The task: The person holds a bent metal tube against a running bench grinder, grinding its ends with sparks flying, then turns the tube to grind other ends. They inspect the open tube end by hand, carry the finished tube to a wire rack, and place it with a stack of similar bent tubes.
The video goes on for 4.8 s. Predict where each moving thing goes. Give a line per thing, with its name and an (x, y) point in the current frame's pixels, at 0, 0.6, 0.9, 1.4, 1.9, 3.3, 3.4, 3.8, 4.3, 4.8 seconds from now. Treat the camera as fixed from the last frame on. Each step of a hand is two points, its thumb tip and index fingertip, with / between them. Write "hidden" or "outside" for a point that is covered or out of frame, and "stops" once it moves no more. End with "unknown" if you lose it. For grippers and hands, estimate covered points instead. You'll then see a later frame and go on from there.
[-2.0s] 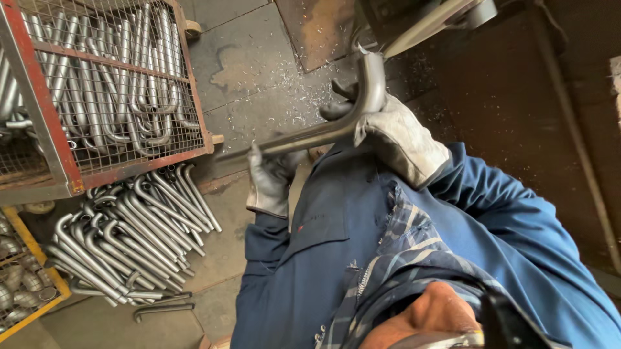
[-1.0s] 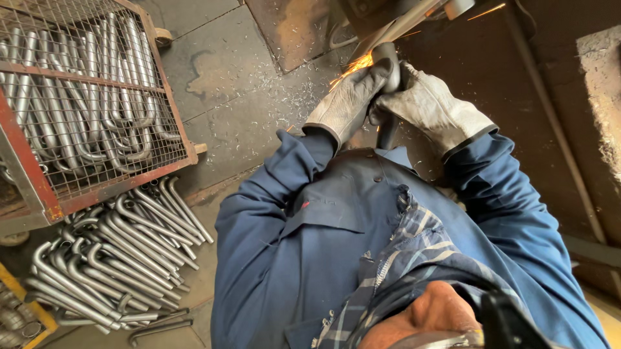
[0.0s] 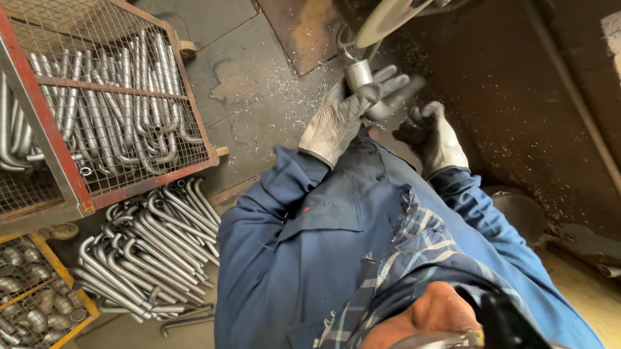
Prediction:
bent steel tube: (374, 107) (486, 103) (482, 95) (484, 84) (482, 68) (336, 108) (317, 116) (298, 138) (304, 116) (298, 111)
left hand: (374, 88)/(388, 74) (358, 68)/(404, 63) (351, 71)/(381, 53) (374, 83)/(387, 63) (354, 75)/(377, 56) (376, 105)/(377, 81) (362, 123)/(364, 92) (237, 175)/(254, 140) (228, 116)/(242, 98) (220, 107)/(240, 93)
right hand: (431, 99)/(427, 110) (587, 102)/(556, 87) (609, 72)/(574, 54) outside/(592, 54) outside/(601, 11) (378, 91)/(361, 89) (363, 106)/(352, 92) (379, 128)/(358, 97) (384, 84)/(367, 74) (362, 85)/(358, 89)

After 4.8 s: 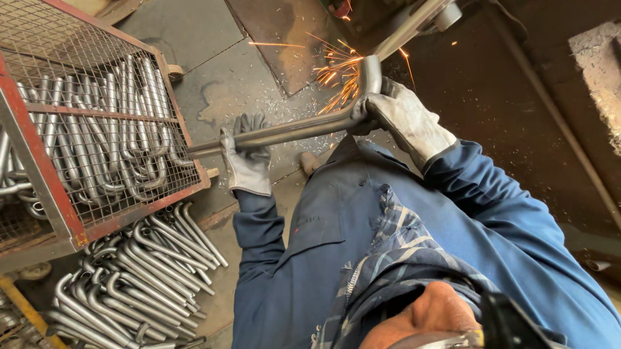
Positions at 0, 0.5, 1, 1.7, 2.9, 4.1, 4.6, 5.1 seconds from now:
bent steel tube: (301, 129) (305, 127) (304, 129) (286, 130) (294, 132) (303, 153) (308, 156) (293, 156)
left hand: (220, 128)/(238, 113) (228, 125)/(243, 110) (225, 132)/(243, 114) (202, 132)/(222, 112) (211, 133)/(232, 114) (225, 167)/(241, 145) (224, 182)/(241, 160) (212, 178)/(228, 155)
right hand: (366, 102)/(361, 106) (378, 104)/(373, 108) (381, 99)/(367, 96) (373, 108)/(364, 107) (379, 103)/(366, 104) (389, 106)/(372, 98) (384, 101)/(368, 98) (381, 103)/(363, 101)

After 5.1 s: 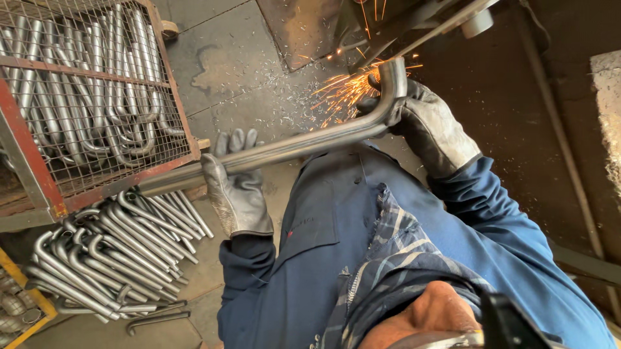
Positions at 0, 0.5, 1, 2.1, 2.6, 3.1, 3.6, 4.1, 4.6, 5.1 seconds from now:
bent steel tube: (291, 148) (233, 155) (234, 184) (232, 191) (247, 157) (248, 181) (264, 167) (298, 139) (286, 137) (276, 139)
left hand: (204, 163)/(222, 136) (153, 167)/(143, 135) (159, 216)/(147, 182) (168, 206)/(157, 176) (173, 166)/(171, 141) (191, 206)/(188, 166) (204, 178)/(192, 147) (230, 150)/(241, 117) (214, 146)/(230, 115) (202, 150)/(215, 114)
right hand: (390, 104)/(372, 98) (370, 140)/(356, 121) (359, 121)/(347, 98) (354, 152)/(373, 139) (387, 148)/(370, 109) (374, 134)/(370, 121) (384, 141)/(366, 116) (407, 83)/(386, 83) (388, 92)/(380, 97) (374, 97)/(361, 82)

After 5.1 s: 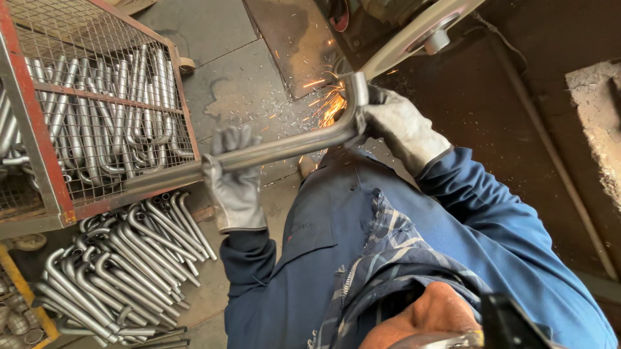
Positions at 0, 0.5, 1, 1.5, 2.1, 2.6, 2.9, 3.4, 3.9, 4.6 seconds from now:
bent steel tube: (272, 151) (233, 117) (257, 64) (269, 116) (289, 165) (294, 161) (271, 165) (247, 204) (267, 263) (241, 345)
left hand: (204, 160)/(218, 130) (208, 128)/(212, 69) (196, 11)/outside (205, 92)/(221, 80) (226, 182)/(238, 153) (230, 171)/(248, 146) (217, 175)/(220, 146) (204, 237)/(195, 207) (248, 304)/(231, 280) (226, 344)/outside
right hand: (360, 112)/(349, 100) (352, 140)/(356, 128) (353, 109)/(338, 105) (368, 104)/(352, 110) (377, 99)/(371, 113) (385, 109)/(374, 98) (359, 124)/(346, 93) (314, 161)/(288, 124) (288, 203)/(265, 203) (180, 170)/(174, 171)

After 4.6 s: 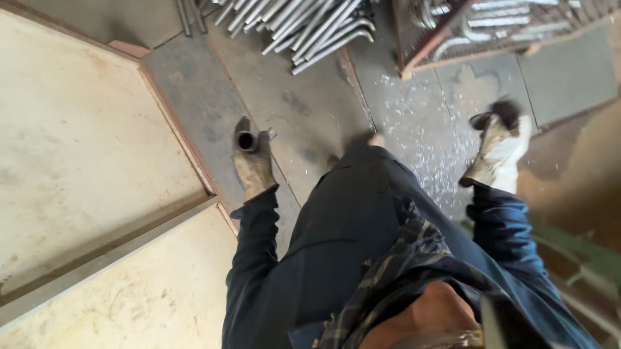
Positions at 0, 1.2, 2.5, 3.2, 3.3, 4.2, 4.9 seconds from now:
bent steel tube: (250, 140) outside outside stops
left hand: (263, 130)/(239, 116) outside outside outside outside outside outside
right hand: (506, 98)/(502, 88) outside outside outside outside unknown

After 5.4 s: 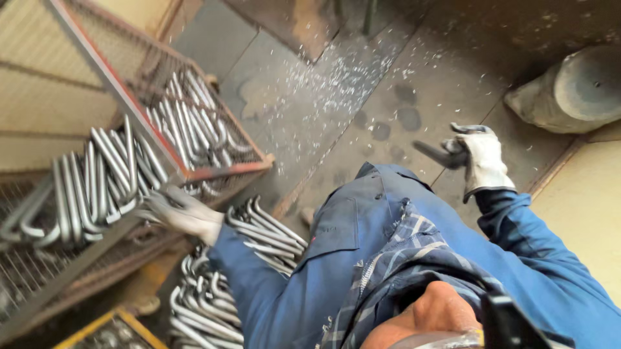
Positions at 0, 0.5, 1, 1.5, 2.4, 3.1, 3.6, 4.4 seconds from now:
bent steel tube: (443, 158) (388, 79) (348, 42) (370, 13) outside outside outside outside
left hand: (162, 184)/(140, 189) (313, 76)/(342, 76) (283, 66)/(288, 50) (325, 77)/(313, 54) (476, 31)/outside (477, 15)/outside (454, 26)/outside (390, 17)/outside
right hand: (472, 135)/(467, 121) (467, 62)/(443, 54) outside outside outside outside outside outside

